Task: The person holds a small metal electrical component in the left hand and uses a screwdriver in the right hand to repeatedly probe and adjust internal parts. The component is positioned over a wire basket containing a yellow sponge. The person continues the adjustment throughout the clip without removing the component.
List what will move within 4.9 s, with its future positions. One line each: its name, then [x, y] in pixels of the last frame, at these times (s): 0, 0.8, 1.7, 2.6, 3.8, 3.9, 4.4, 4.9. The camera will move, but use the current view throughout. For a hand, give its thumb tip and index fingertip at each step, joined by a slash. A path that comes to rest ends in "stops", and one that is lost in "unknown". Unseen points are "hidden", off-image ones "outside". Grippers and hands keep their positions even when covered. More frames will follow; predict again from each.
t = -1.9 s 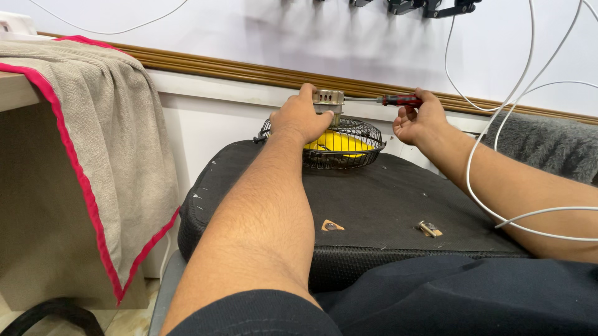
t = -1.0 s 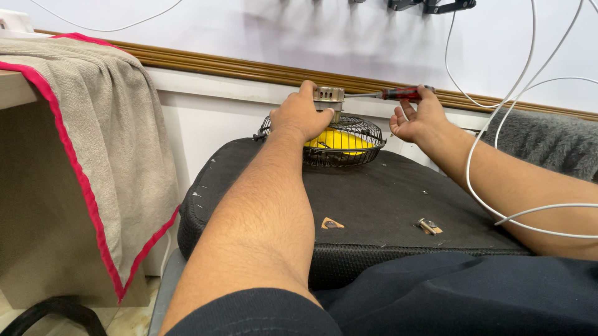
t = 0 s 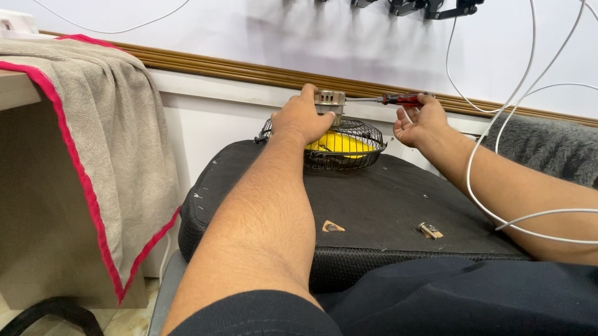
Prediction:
red and black screwdriver: [391, 99] [391, 95] [390, 82] [392, 89] [391, 95] stops
right hand: [422, 96]/[414, 99] [422, 95]/[414, 94] [421, 74]/[418, 78] [422, 76]/[416, 85] [419, 90]/[414, 97] [420, 90]/[411, 96] [419, 88]/[415, 96] [416, 92]/[411, 99]

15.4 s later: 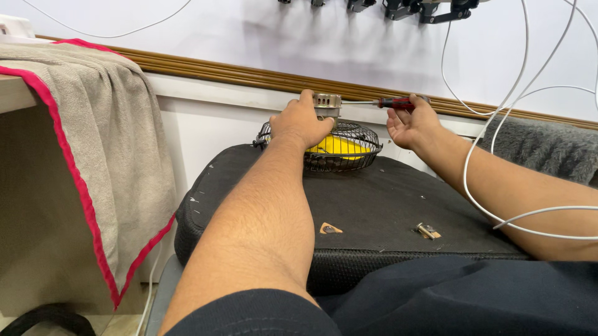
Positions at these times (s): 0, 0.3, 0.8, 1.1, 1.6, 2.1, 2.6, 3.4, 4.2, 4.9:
red and black screwdriver: [386, 103] [389, 105] [392, 106] [392, 107] [391, 101] [393, 102] [391, 99] [391, 97] [382, 91] [379, 93]
left hand: [330, 123]/[308, 95] [328, 125]/[311, 99] [324, 125]/[320, 121] [329, 124]/[321, 124] [326, 118]/[328, 118] [317, 100]/[317, 105] [316, 97]/[316, 104] [305, 94]/[308, 100] [315, 93]/[314, 100] [322, 115]/[315, 104]
right hand: [414, 97]/[403, 103] [402, 97]/[394, 104] [412, 96]/[405, 106] [410, 95]/[405, 104] [413, 91]/[404, 98] [417, 90]/[405, 97] [417, 86]/[402, 93] [420, 83]/[404, 94] [403, 74]/[408, 79] [402, 77]/[404, 79]

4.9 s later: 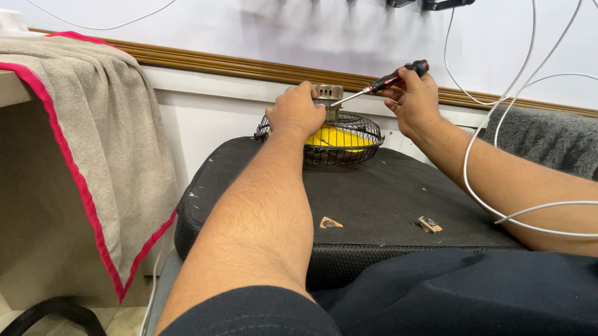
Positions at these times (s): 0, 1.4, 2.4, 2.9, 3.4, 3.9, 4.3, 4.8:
red and black screwdriver: [379, 86] [392, 93] [390, 96] [388, 95] [386, 104] [381, 117] stops
left hand: [321, 109]/[314, 98] [315, 112]/[314, 107] [315, 116]/[315, 110] [317, 116]/[316, 112] stops
right hand: [403, 69]/[404, 71] [422, 81]/[421, 85] [421, 88]/[413, 93] [417, 89]/[410, 92] [414, 101]/[406, 108] [404, 118]/[393, 128] [403, 117]/[395, 124] [408, 114]/[400, 119]

